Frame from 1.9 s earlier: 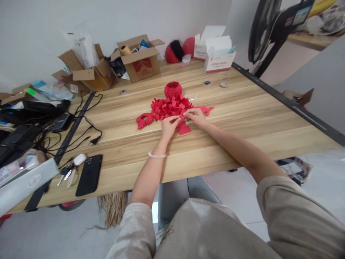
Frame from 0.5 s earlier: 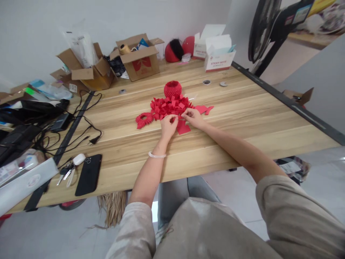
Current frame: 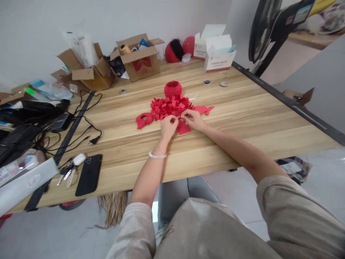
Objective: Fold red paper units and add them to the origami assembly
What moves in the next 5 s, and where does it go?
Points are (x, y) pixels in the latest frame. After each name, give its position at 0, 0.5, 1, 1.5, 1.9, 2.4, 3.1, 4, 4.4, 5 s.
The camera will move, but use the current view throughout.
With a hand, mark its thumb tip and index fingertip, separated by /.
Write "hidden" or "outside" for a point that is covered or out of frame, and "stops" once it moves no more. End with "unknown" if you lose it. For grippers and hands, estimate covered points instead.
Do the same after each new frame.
left hand: (177, 120)/(179, 120) (178, 118)/(180, 118) (180, 122)/(181, 118) (184, 123)/(183, 117) (184, 123)/(183, 118) (183, 122)/(183, 120) (183, 121)/(183, 120) (178, 117)/(179, 115) stops

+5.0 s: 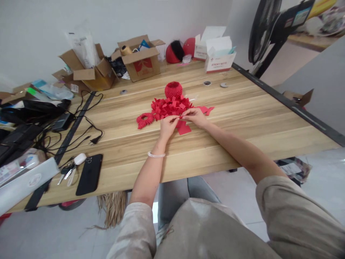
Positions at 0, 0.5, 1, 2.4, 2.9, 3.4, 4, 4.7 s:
red paper slip: (184, 129) (184, 129) (184, 128) (183, 131) (181, 126) (182, 129) (177, 118) (179, 121)
left hand: (179, 119)/(181, 117) (178, 119)/(180, 118) (187, 128)/(184, 120) (185, 126)/(185, 127) (180, 118)/(181, 119) (183, 122)/(184, 123) (176, 118)/(174, 112) (181, 119)/(182, 119)
right hand: (183, 119)/(184, 116) (181, 120)/(185, 119) (185, 113)/(186, 100) (184, 113)/(184, 110) (184, 113)/(183, 112) (184, 113)/(184, 112) (181, 119)/(181, 122) (180, 123)/(181, 122)

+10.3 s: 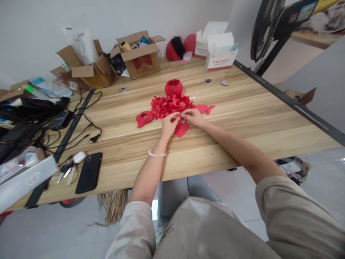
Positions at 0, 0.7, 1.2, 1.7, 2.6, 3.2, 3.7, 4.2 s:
left hand: (179, 118)/(180, 113) (183, 118)/(182, 117) (183, 118)/(182, 117) (184, 118)/(182, 116) (183, 119)/(182, 118) (184, 120)/(183, 120) stops

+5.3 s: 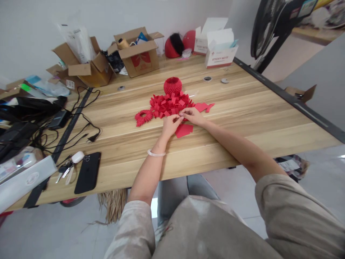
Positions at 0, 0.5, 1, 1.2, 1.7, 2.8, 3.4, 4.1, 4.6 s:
left hand: (183, 118)/(183, 122) (181, 119)/(182, 118) (180, 118)/(181, 118) (179, 117)/(179, 117) (176, 114)/(175, 113) (179, 115)/(179, 112) stops

